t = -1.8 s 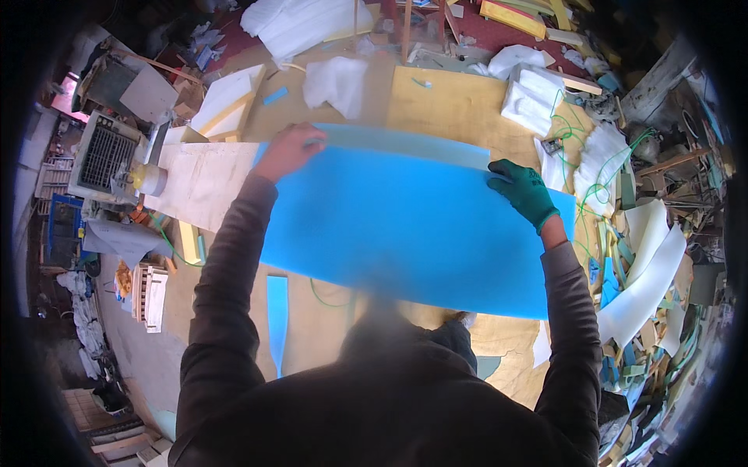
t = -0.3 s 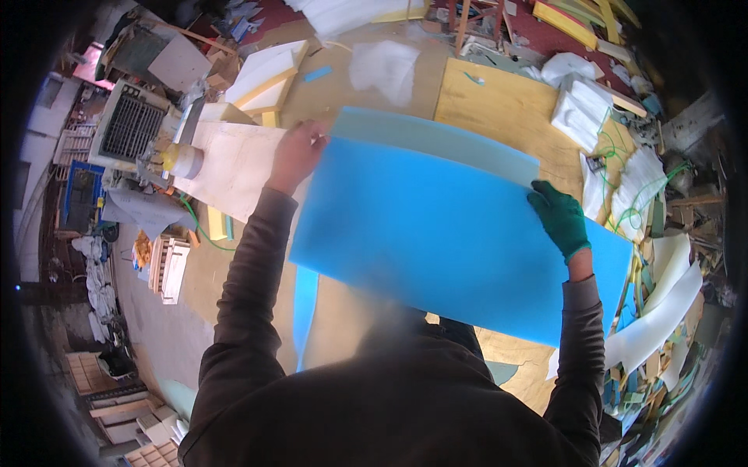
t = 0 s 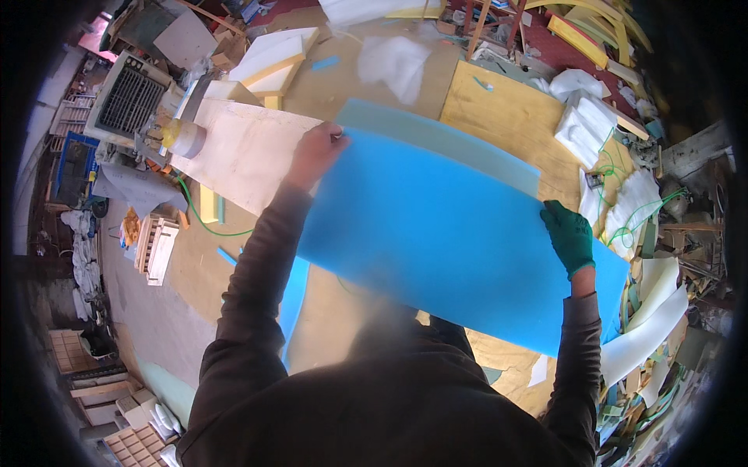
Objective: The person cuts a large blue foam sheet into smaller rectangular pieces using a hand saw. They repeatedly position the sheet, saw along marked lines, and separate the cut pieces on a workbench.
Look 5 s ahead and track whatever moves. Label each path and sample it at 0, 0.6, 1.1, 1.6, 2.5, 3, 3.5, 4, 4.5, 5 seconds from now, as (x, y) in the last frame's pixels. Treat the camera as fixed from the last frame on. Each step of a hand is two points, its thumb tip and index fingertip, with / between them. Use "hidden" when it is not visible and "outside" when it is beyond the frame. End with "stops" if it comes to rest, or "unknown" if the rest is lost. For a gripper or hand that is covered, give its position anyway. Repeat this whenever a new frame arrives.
large blue foam sheet: (450, 233) (442, 231) (442, 234) (437, 239) (452, 251) (444, 247) stops
long blue foam strip: (293, 304) (293, 304) (293, 304) (293, 304) (293, 304) (293, 304) (293, 304) (254, 305) (227, 319) (234, 290)
left hand: (347, 139)/(338, 136) (349, 135)/(344, 136) (369, 138)/(379, 132) (400, 230)/(391, 187) (422, 245)/(393, 210) (333, 337)/(331, 334) (312, 339)/(307, 331) (259, 343)/(255, 338) (225, 347)/(228, 330) (222, 333)/(223, 318)
right hand: (552, 219)/(548, 214) (444, 163)/(449, 160) (449, 164)/(452, 162) (453, 163)/(459, 154) (496, 218)/(508, 187) (442, 172)/(458, 145) (476, 186)/(495, 168) (503, 192)/(518, 170) (405, 243)/(417, 218) (256, 346)/(255, 320)

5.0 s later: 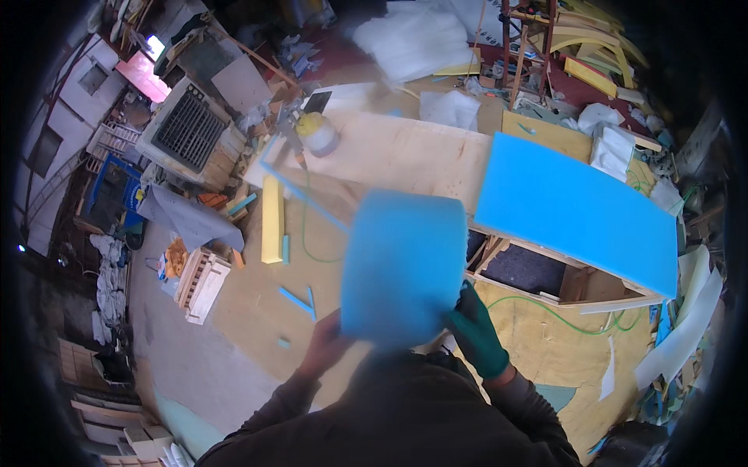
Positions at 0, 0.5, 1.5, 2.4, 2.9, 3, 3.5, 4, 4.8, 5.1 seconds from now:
long blue foam strip: (403, 269) (384, 178) (443, 214) (439, 203) (443, 213) (442, 211) (443, 213) (438, 218) (436, 223) (444, 226)
left hand: (356, 337)/(359, 318) (350, 125)/(348, 101) (454, 132)/(457, 129) (446, 115)/(448, 116) (454, 127)/(455, 127) (454, 127)/(455, 127) (456, 129)/(456, 129) (458, 129)/(460, 130) (485, 169)/(485, 148) (485, 171)/(488, 149)
right hand: (448, 315)/(440, 291) (414, 271)/(422, 253) (446, 257)/(453, 250) (445, 254)/(452, 244) (445, 259)/(450, 252) (445, 258)/(451, 249) (447, 260)/(453, 251) (445, 264)/(449, 257) (443, 266)/(453, 256) (510, 192)/(519, 177)

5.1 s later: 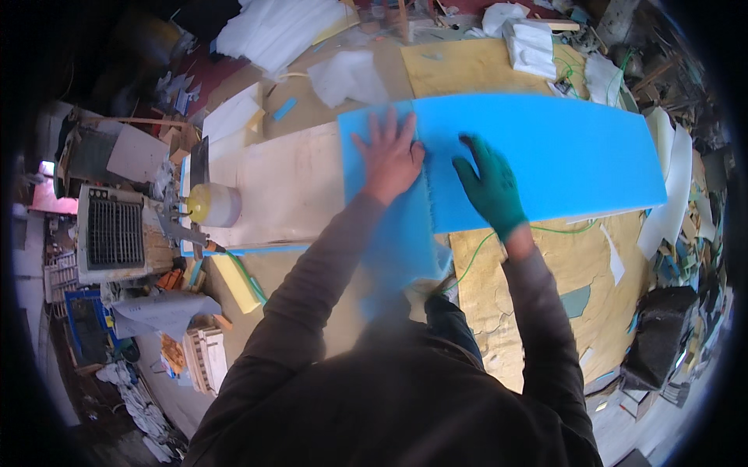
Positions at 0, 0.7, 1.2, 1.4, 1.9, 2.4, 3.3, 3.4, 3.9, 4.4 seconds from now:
long blue foam strip: (395, 222) (397, 236) (395, 231) (392, 230) (398, 231) (400, 233) (385, 240) stops
long cleaver-style knife: (199, 161) (199, 161) (199, 161) (199, 161) (199, 161) (199, 161) (199, 161) (199, 161) (166, 217) (123, 289)
left hand: (416, 146)/(408, 118) (419, 171)/(409, 145) (422, 200)/(417, 171) (422, 218)/(417, 185) (399, 201)/(391, 174) (423, 155)/(413, 130) (213, 258)/(213, 258) (205, 241)/(196, 248) (178, 225)/(177, 227) (214, 311)/(226, 314)
right hand: (457, 167)/(462, 145) (438, 139)/(446, 111) (431, 162)/(433, 132) (429, 162)/(433, 131) (428, 160)/(433, 130) (432, 160)/(435, 131) (464, 147)/(460, 121) (468, 145)/(464, 118) (474, 138)/(477, 119) (358, 270)/(336, 229)

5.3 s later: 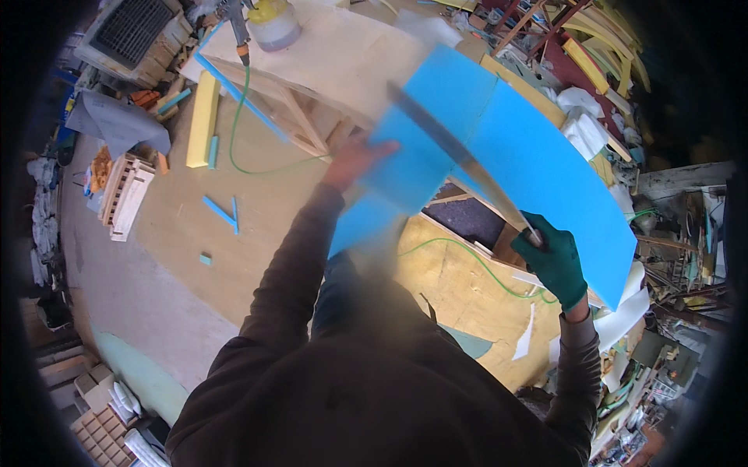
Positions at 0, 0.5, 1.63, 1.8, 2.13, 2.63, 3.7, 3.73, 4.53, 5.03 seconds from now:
long blue foam strip: (403, 169) (403, 183) (398, 180) (398, 181) (344, 205) (337, 122) (349, 101) (349, 101) (353, 104) (347, 109)
long cleaver-style knife: (450, 146) (426, 168) (392, 142) (424, 167) (496, 234) (543, 180) (544, 174) stops
left hand: (392, 146)/(389, 140) (387, 153)/(390, 147) (392, 155)/(391, 149) (387, 154)/(389, 152) (325, 165)/(327, 165) (323, 58)/(322, 48) (391, 23)/(389, 22) (392, 24)/(389, 23) (401, 33)/(396, 32) (412, 45)/(404, 42)
right hand: (517, 242)/(517, 220) (502, 237)/(502, 213) (474, 211)/(471, 191) (502, 237)/(501, 216) (532, 286)/(536, 265) (544, 247)/(563, 231) (344, 140)/(358, 126) (345, 140)/(358, 127) (343, 142)/(355, 132) (344, 143)/(353, 134)

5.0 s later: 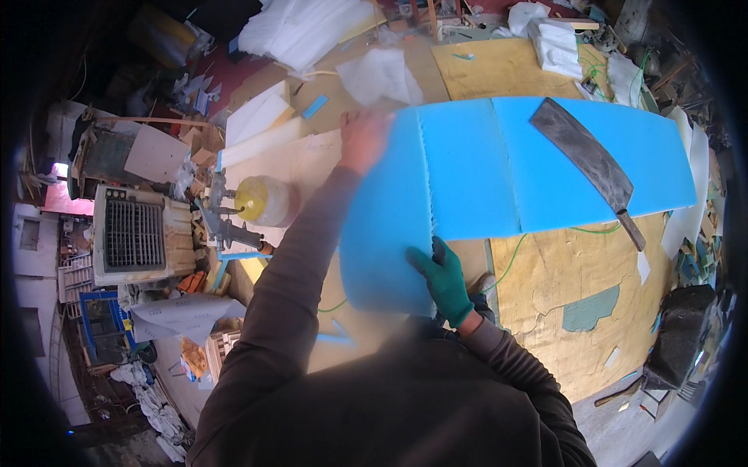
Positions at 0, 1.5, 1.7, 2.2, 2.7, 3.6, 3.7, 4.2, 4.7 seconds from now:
long blue foam strip: (388, 222) (400, 215) (403, 210) (401, 214) (395, 219) (391, 221) (388, 220) (394, 237) (400, 256)
left hand: (389, 118)/(380, 118) (426, 157)/(420, 135) (421, 140)/(416, 119) (425, 158)/(419, 135) (430, 196)/(423, 169) (449, 241)/(438, 206) (441, 242)/(428, 207) (425, 270)/(408, 245) (375, 246)/(373, 237)
right hand: (410, 258)/(410, 243) (450, 163)/(450, 134) (450, 164)/(450, 134) (448, 165)/(449, 136) (445, 190)/(446, 159) (443, 194)/(448, 162) (445, 193)/(449, 160) (528, 183)/(539, 153) (622, 213)/(624, 188)

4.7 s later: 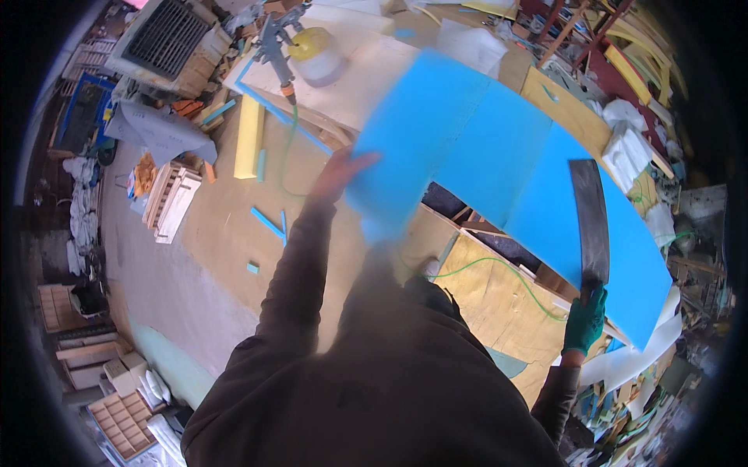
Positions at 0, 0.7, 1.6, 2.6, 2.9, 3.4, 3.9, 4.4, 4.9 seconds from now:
long blue foam strip: (388, 181) (394, 190) (389, 198) (342, 216) (261, 214) (206, 181) (175, 176) (205, 144) (229, 137)
long cleaver-style knife: (591, 224) (476, 179) (406, 163) (561, 216) (599, 228) stops
glue spray gun with yellow-lidded canister: (304, 54) (304, 54) (304, 54) (304, 54) (304, 54) (304, 54) (312, 48) (255, 59) (222, 76)
left hand: (376, 156)/(378, 151) (385, 156)/(390, 151) (388, 158)/(396, 152) (315, 191)/(318, 188) (220, 181)/(225, 179) (181, 147)/(183, 150) (147, 154)/(150, 158) (205, 113)/(206, 115) (238, 115)/(242, 115)
right hand: (582, 300)/(599, 282) (540, 275)/(542, 259) (484, 227)/(481, 206) (573, 302)/(586, 285) (581, 300)/(596, 285) (394, 166)/(423, 129) (324, 50)/(355, 32) (288, 63)/(310, 48) (245, 73)/(259, 69)

